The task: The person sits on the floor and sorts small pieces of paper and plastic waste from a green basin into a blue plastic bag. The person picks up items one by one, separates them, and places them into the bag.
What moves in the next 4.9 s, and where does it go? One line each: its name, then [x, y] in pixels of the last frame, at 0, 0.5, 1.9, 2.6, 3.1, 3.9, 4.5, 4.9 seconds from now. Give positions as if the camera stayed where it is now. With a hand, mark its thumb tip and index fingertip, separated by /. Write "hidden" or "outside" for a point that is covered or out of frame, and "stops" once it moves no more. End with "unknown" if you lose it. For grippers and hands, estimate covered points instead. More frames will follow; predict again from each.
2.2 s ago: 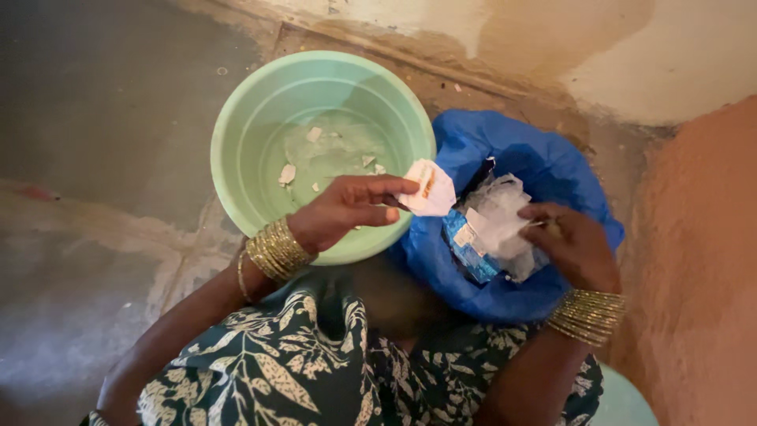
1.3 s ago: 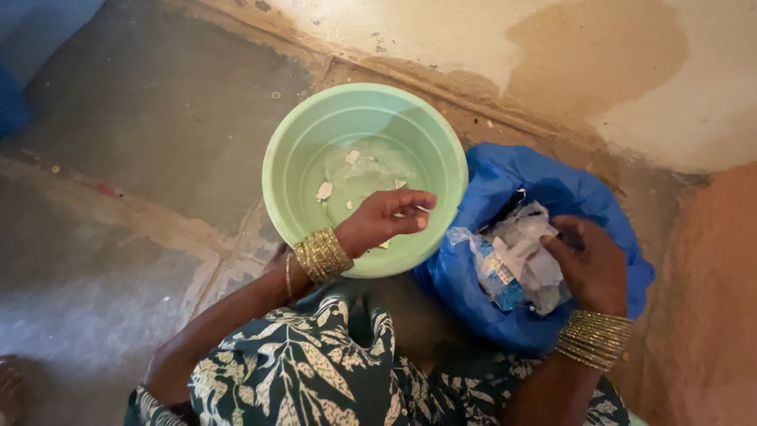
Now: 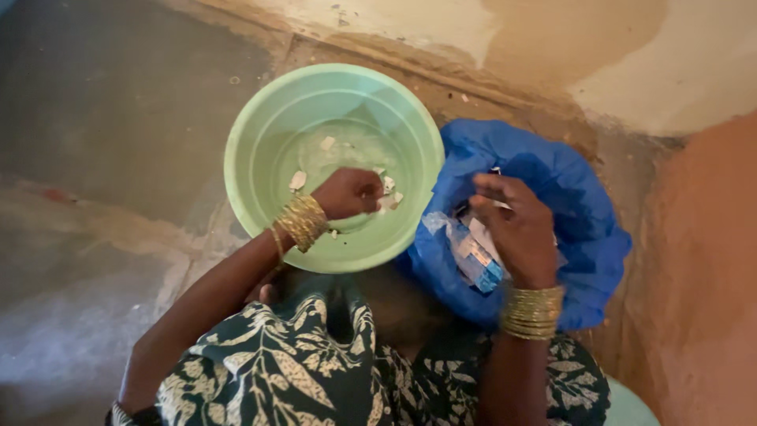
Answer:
small white paper scrap: [386, 202] [423, 196] hidden hidden hidden hidden hidden hidden
orange and white wrapper scrap: hidden [402, 218] [418, 200] [486, 248] stops
left hand: [386, 210]/[384, 199] [405, 207]/[408, 198] [403, 202]/[410, 188] [373, 212]/[393, 162] [389, 214]/[394, 206] [387, 220]/[385, 215] [382, 228]/[381, 224] [395, 209]/[392, 203]
right hand: [474, 200]/[480, 180] [428, 205]/[428, 195] [417, 210]/[420, 201] [518, 225]/[524, 212] [507, 221]/[513, 206] [492, 219]/[496, 202] [489, 218]/[494, 200] [471, 217]/[473, 199]

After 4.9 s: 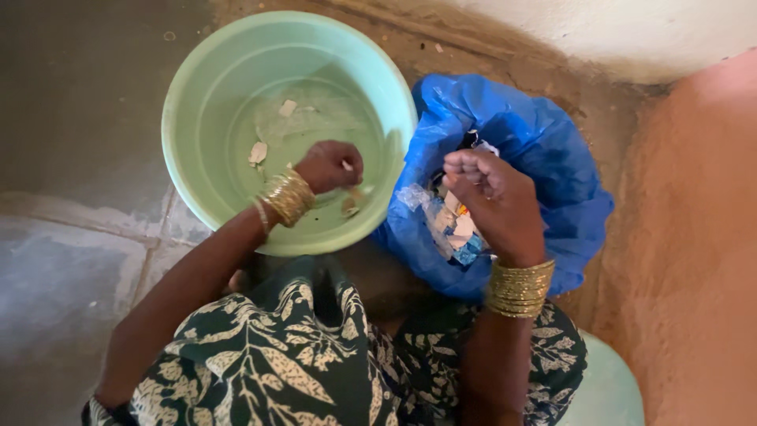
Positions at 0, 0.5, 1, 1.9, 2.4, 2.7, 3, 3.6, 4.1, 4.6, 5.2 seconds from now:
small clear plastic scrap: hidden [360, 182] [453, 169] hidden hidden hidden hidden hidden hidden hidden hidden
orange-brown cardboard scrap: hidden [375, 176] [395, 150] [458, 176] hidden hidden hidden hidden hidden hidden hidden
white torn paper scrap: hidden [383, 154] [375, 147] [395, 169] [402, 196] [398, 185] [404, 188] [395, 184] [459, 185] hidden hidden
cream paper scrap: [339, 206] [339, 206] [339, 206] hidden hidden hidden hidden hidden [395, 182] [336, 202] hidden
left hand: [371, 177]/[368, 170] [372, 155]/[371, 145] [367, 153]/[367, 143] [388, 170]/[388, 162] [402, 186]/[407, 158] [396, 163]/[407, 152] [398, 160]/[414, 147] [389, 149]/[408, 136] [369, 131]/[396, 121] [372, 153]/[374, 122] [339, 209]/[340, 203]
right hand: [449, 178]/[450, 160] [395, 193]/[404, 145] [473, 174]/[474, 157] [465, 178]/[467, 159] [413, 198]/[414, 182] [467, 193]/[473, 182] [419, 195]/[428, 168] [447, 193]/[457, 163] [471, 190]/[478, 179] [470, 192]/[479, 166] [468, 186]/[478, 162]

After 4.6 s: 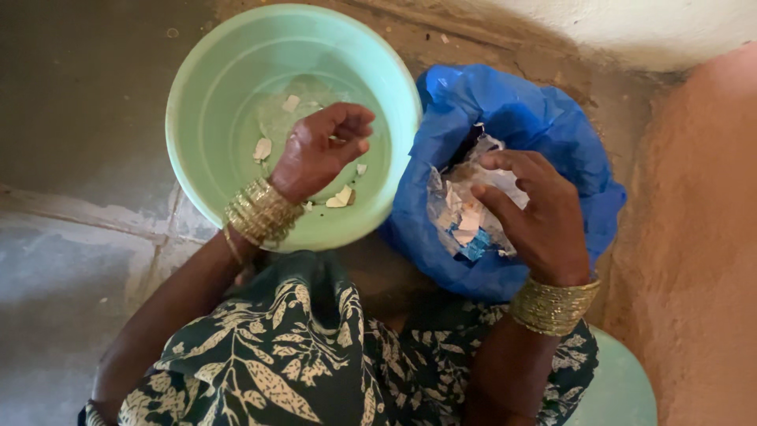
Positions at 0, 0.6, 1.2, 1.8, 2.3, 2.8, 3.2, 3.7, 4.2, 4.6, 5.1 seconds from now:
thin translucent plastic film: [298, 106] [298, 106] [298, 106] [302, 132] [404, 135] [464, 166] [417, 178] [417, 187] [513, 209] [503, 213] [490, 218]
oval white paper scrap: [263, 148] [263, 148] [263, 148] [263, 148] [263, 148] [263, 148] [263, 148] [263, 148] [263, 148] [263, 148] [302, 140]
cream paper scrap: [339, 198] hidden hidden hidden hidden [333, 130] [375, 157] [350, 144] [332, 135] [346, 147] hidden
left hand: [375, 147]/[378, 115] [344, 204]/[345, 198] [262, 138]/[259, 94] [281, 153]/[287, 143] [365, 153]/[370, 140] [355, 140]/[352, 128] [392, 180]/[399, 152] [367, 158]/[376, 146] [350, 147]/[358, 138] [367, 157]/[372, 148] [267, 139]/[269, 134]
right hand: [478, 188]/[487, 160] [476, 181]/[487, 156] [475, 182]/[483, 153] [455, 183]/[462, 153] [406, 180]/[442, 113] [493, 158]/[493, 142] [444, 164]/[437, 148] [450, 171]/[450, 137] [532, 173]/[534, 166] [429, 176]/[433, 142] [516, 183]/[531, 154]

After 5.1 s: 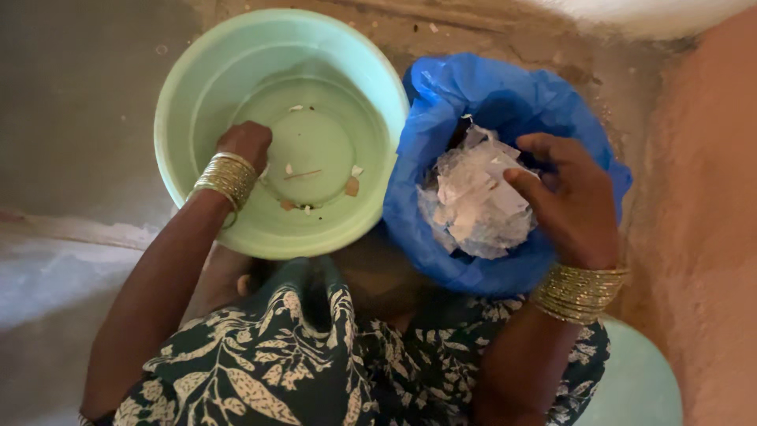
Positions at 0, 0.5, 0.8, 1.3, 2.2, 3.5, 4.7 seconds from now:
oval white paper scrap: [294, 149] [320, 140] [332, 135] [354, 155] [484, 176] hidden hidden
cream paper scrap: hidden hidden hidden hidden [332, 145] [372, 145] [386, 161]
square brown cardboard scrap: [351, 186] [351, 186] [351, 186] [351, 186] [351, 186] [400, 151] hidden
tiny white paper bit: [356, 170] [356, 170] [356, 170] [356, 170] [356, 170] hidden [416, 173]
left hand: [266, 145]/[268, 141] [279, 158]/[281, 149] [357, 145]/[350, 139] [382, 170]/[386, 168] [358, 156]/[362, 146] [396, 156]/[404, 156] [404, 169]/[420, 170]
right hand: [514, 176]/[528, 146] [499, 165]/[512, 141] [428, 170]/[433, 147] [482, 163]/[488, 142] [533, 167]/[542, 152] [414, 180]/[421, 152] [423, 172]/[429, 158]

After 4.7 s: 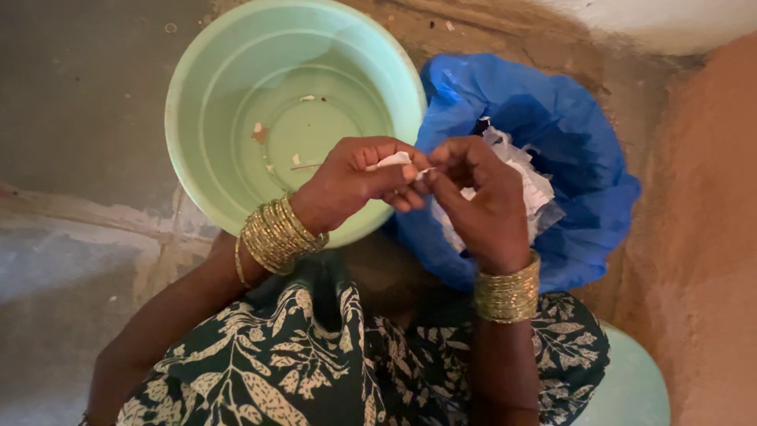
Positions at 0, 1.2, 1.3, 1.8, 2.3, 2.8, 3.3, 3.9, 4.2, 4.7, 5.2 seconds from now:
cream paper scrap: [393, 160] [485, 184] [485, 184] hidden hidden hidden hidden hidden hidden hidden hidden
small tan cardboard scrap: [260, 134] [260, 134] [260, 134] [260, 134] [306, 144] [360, 156] [428, 171] hidden hidden hidden hidden
left hand: [411, 170]/[428, 171] [311, 196]/[334, 175] [314, 203]/[335, 189] [304, 144]/[315, 132] [269, 119]/[270, 120] [270, 121]/[278, 113] [419, 166]/[414, 154] [317, 170]/[315, 145] [314, 159]/[316, 158] [404, 195]/[411, 183] [381, 178]/[377, 168]
right hand: [431, 173]/[438, 159] [501, 178]/[514, 153] [494, 179]/[507, 153] [495, 178]/[505, 155] [493, 176]/[502, 154] [486, 174]/[496, 152] [421, 183]/[426, 162] [484, 189]/[496, 162] [484, 186]/[492, 160] [429, 181]/[437, 146] [530, 181]/[546, 162]

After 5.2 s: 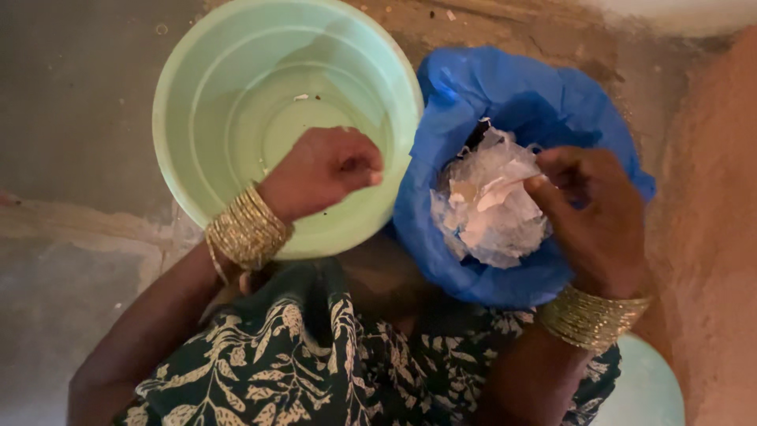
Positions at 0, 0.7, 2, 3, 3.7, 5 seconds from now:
left hand: [378, 180]/[373, 170] [322, 204]/[319, 204] [404, 183]/[399, 176] [331, 99]/[404, 134] [331, 116]/[385, 127] [407, 202]/[420, 198]
right hand: [532, 181]/[549, 160] [510, 183]/[523, 154] [440, 196]/[442, 162] [398, 196]/[392, 150] [393, 179]/[393, 172] [462, 216]/[457, 152]

